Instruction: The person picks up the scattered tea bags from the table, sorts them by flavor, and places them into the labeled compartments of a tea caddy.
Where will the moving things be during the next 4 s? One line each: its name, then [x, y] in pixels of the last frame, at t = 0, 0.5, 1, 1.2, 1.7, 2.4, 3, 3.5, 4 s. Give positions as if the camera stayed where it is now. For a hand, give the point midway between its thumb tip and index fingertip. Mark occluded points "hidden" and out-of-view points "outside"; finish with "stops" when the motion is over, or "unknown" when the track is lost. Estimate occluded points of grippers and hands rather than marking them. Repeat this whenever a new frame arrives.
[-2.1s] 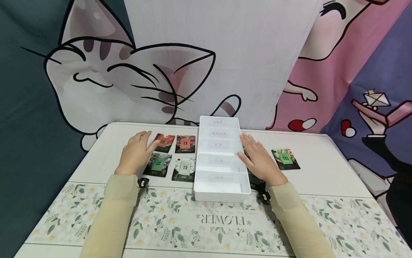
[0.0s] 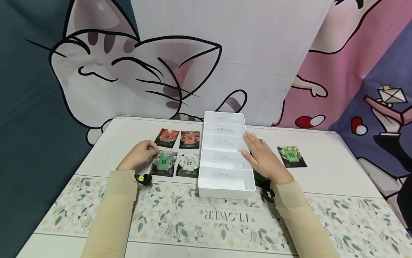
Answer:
green and black tea bag: [164, 163] [165, 163] [165, 163] [164, 164] [167, 157] [172, 148] [177, 144] [182, 143] [187, 143]
left hand: [156, 150] [158, 149] [160, 151] [159, 150] [160, 145] [162, 137] [165, 134] [169, 132] [174, 131]

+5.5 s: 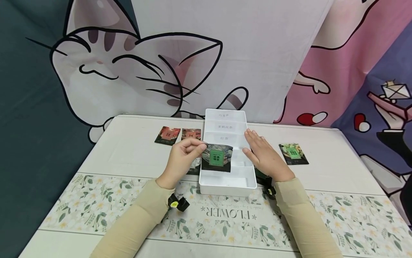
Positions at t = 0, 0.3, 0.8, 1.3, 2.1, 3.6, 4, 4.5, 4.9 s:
green and black tea bag: [216, 158] [218, 161] [216, 163] [215, 167] [215, 171] stops
left hand: [204, 146] [208, 150] [208, 151] [207, 155] [209, 162] [196, 147] [187, 140] [181, 142] [179, 146]

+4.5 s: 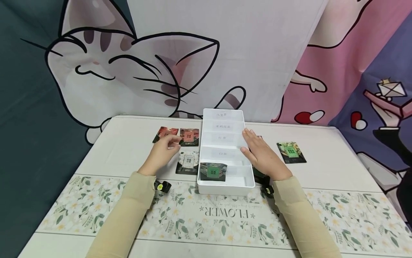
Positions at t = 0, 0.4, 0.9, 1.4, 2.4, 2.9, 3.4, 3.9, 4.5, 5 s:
white and black tea bag: [187, 163] [187, 163] [187, 163] [186, 168] [183, 173] [185, 173] [184, 173] [179, 169] [177, 163] [177, 160]
left hand: [179, 142] [177, 147] [179, 148] [179, 152] [180, 153] [181, 154] [181, 153] [177, 148] [175, 144] [174, 141]

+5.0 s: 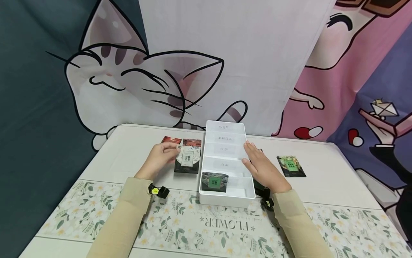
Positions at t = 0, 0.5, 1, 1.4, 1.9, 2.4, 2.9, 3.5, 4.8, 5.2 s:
white and black tea bag: [187, 160] [188, 156] [189, 154] [190, 152] [190, 150] [192, 150] [196, 151] [206, 152] [217, 157] [216, 159]
left hand: [178, 149] [178, 146] [179, 144] [180, 142] [179, 141] [181, 140] [185, 142] [196, 140] [209, 147] [208, 150]

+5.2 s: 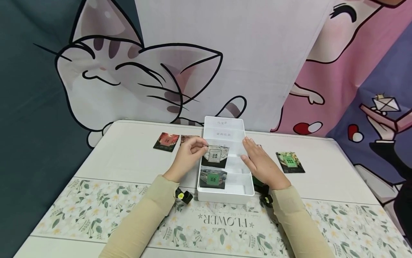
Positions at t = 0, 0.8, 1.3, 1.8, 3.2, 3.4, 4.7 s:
left hand: [206, 147] [206, 151] [206, 153] [206, 153] [182, 134] [175, 132] [162, 134]

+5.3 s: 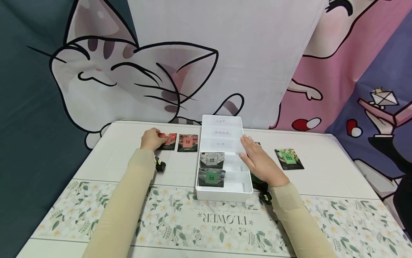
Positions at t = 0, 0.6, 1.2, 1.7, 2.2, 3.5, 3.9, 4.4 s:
red and black tea bag: [167, 141] [166, 141] [166, 139] [167, 138] [167, 135] [187, 130] [193, 129] [199, 130]
left hand: [160, 135] [156, 133] [157, 132] [158, 132] [158, 129] [176, 124] [181, 124] [188, 124]

